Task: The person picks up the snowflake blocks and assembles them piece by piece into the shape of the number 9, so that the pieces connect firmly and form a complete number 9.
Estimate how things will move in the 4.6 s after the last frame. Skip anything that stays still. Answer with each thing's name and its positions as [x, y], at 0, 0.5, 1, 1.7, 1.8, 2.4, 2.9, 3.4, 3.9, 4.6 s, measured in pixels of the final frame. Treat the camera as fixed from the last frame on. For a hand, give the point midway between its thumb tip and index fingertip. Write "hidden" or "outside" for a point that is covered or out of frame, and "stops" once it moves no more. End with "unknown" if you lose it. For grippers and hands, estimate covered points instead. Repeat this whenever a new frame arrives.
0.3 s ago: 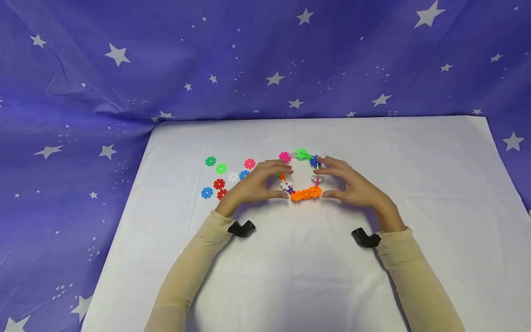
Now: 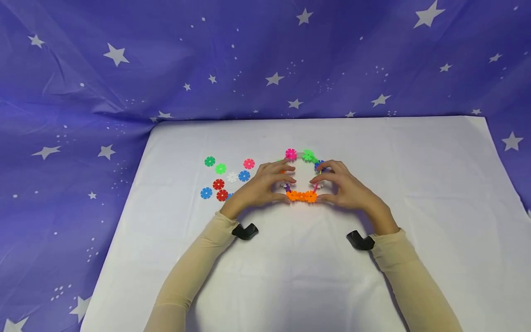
right hand: [313, 194] [314, 195] [309, 197] [305, 201] stops

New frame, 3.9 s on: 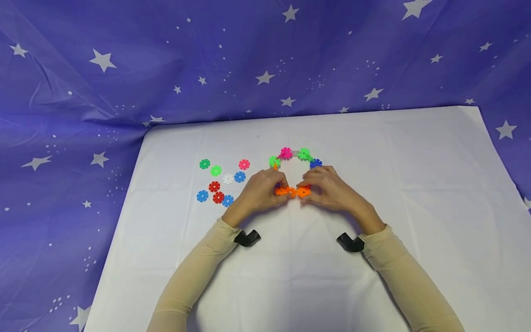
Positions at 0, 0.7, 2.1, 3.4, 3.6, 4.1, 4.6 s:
right hand: [298, 196] [299, 197] [308, 190] [315, 188] [314, 189] stops

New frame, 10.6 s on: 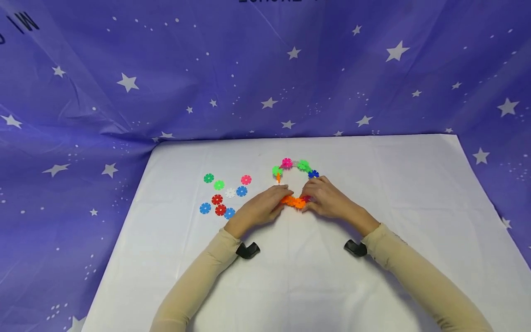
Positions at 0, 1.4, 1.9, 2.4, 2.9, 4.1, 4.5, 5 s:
left hand: [288, 201] [290, 204] [296, 209] [306, 207] [304, 204] [307, 205] [308, 208] [306, 204]
right hand: [301, 206] [296, 210] [317, 185] [319, 190] [314, 195] stops

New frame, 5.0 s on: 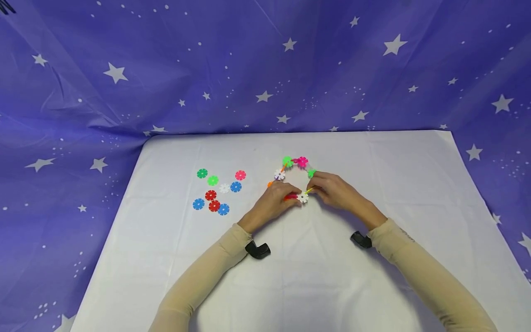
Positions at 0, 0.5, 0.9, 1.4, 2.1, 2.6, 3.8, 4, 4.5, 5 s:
left hand: [301, 200] [302, 203] [301, 200] [294, 201] [269, 166] [263, 164] [279, 187] [279, 191] [285, 190] [301, 204]
right hand: [309, 192] [310, 192] [306, 196] [305, 203] [319, 177] [303, 189] [292, 208] [292, 211] [317, 195] [317, 193]

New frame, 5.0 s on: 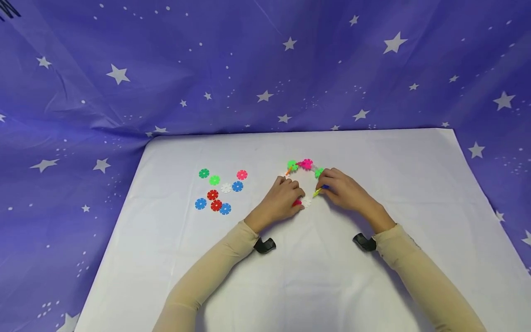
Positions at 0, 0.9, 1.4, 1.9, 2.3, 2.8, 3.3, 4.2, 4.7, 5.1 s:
left hand: [302, 203] [301, 202] [301, 201] [305, 202] [307, 202] [305, 202] [304, 202] [280, 200] [288, 203] [288, 204]
right hand: [319, 192] [316, 195] [315, 193] [314, 195] [313, 195] [312, 196] [310, 197] [306, 200] stops

